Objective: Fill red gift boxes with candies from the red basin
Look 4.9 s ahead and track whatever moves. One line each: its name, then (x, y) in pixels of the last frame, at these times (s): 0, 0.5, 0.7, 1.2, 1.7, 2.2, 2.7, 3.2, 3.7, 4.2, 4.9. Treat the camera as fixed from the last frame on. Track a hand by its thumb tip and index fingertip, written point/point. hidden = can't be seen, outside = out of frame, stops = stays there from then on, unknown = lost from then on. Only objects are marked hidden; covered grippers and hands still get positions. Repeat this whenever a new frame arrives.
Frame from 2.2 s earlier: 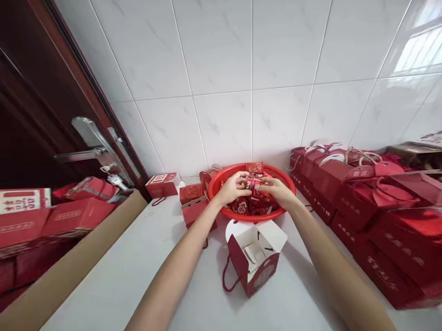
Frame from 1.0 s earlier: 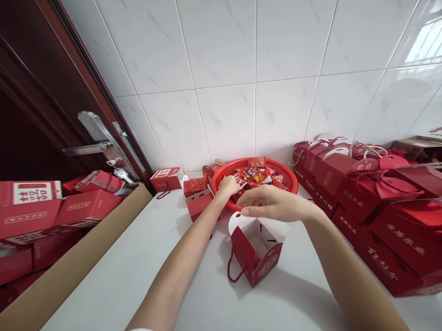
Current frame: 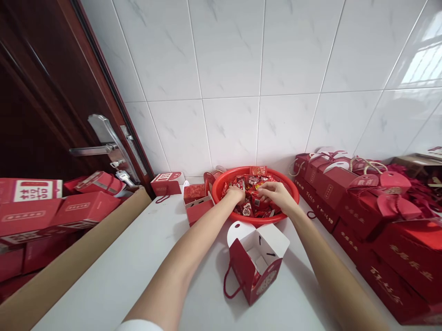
red gift box with round gold emblem: (256, 266) (256, 266) (256, 266) (256, 266) (256, 266) (256, 266) (256, 266) (254, 278) (253, 287) (251, 284) (248, 275)
handful of red wrapped candies: hidden hidden hidden hidden (255, 190) (257, 191) (255, 186) (259, 200) (251, 276) stops
left hand: (245, 208)/(244, 193) (246, 206)/(245, 196) (244, 205)/(245, 197) (247, 185)/(248, 185) (243, 187)/(247, 191) (248, 206)/(251, 205) (259, 191)/(252, 188) (247, 259)/(246, 240) (236, 290)/(249, 248) (235, 285)/(250, 254) (226, 276)/(242, 256)
right hand: (255, 190)/(259, 192) (255, 192)/(260, 195) (256, 191)/(260, 194) (257, 190)/(260, 191) (256, 193)/(257, 189) (256, 192)/(258, 191) (253, 195)/(255, 192) (264, 205)/(262, 198) (266, 244)/(258, 240) (271, 255)/(265, 244) (273, 262)/(268, 249)

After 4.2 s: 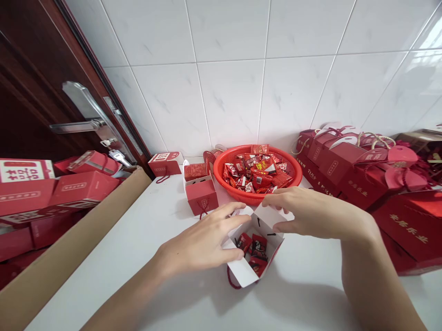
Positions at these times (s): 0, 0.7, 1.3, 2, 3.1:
red gift box with round gold emblem: (254, 251) (251, 244) (252, 244) (247, 243) (246, 235)
left hand: (241, 252)/(255, 225) (233, 245)/(247, 228) (242, 230)/(242, 220) (246, 251)/(243, 234) (242, 234)/(245, 216)
right hand: (275, 225)/(269, 217) (278, 232)/(272, 221) (265, 237)/(264, 233) (252, 243)/(246, 218) (255, 211)/(253, 201)

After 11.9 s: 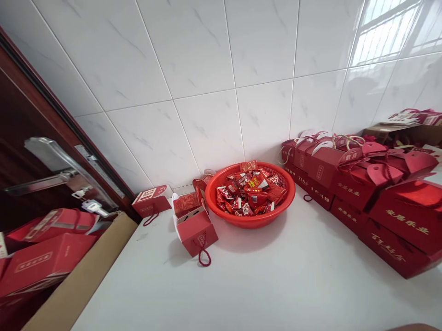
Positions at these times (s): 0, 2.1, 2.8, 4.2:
red gift box with round gold emblem: hidden (203, 235) (243, 253) (259, 267)
red gift box with rope handles and cream label: hidden (194, 295) (163, 278) (159, 258)

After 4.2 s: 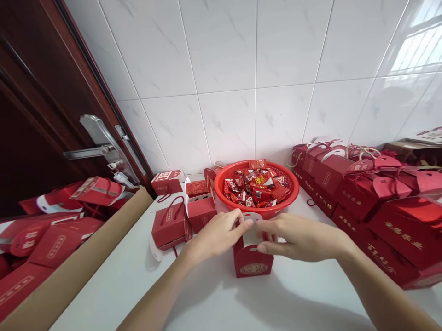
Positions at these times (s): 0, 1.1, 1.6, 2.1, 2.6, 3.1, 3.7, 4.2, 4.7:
red gift box with round gold emblem: (253, 250) (256, 259) (258, 249) stops
handful of red wrapped candies: hidden hidden hidden hidden hidden hidden (243, 176) (249, 175) (261, 176)
left hand: (252, 219)/(242, 231) (240, 268)/(247, 230) (241, 227)/(241, 205) (259, 216)/(254, 186) (251, 209)/(250, 195) (246, 199)/(253, 195) (254, 179)/(251, 175) (243, 179)/(249, 172) (260, 192)/(261, 163)
right hand: (259, 244)/(264, 247) (276, 272)/(283, 246) (282, 214)/(279, 206) (269, 173)/(267, 174) (271, 171)/(270, 172) (266, 173)/(267, 173) (255, 186)/(256, 185) (255, 188)/(258, 187) (255, 178)/(257, 187)

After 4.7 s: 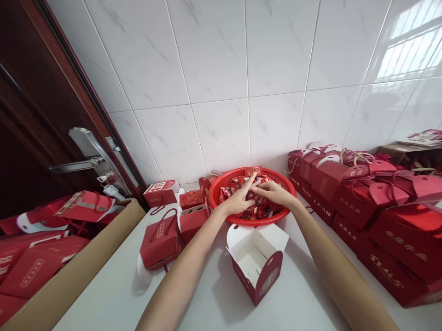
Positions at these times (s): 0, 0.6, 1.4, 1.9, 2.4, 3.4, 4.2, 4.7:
handful of red wrapped candies: (257, 186) (270, 181) (259, 186) (269, 177) stops
left hand: (256, 202)/(257, 171) (255, 213)/(263, 200) (254, 185)/(251, 185) (253, 222)/(262, 218) (255, 213)/(257, 217) (236, 186)/(243, 186) (231, 190)/(232, 191) (238, 202)/(235, 195)
right hand: (251, 189)/(253, 197) (265, 177)/(268, 179) (257, 187)/(256, 189) (265, 174)/(265, 174) (263, 175)/(264, 181) stops

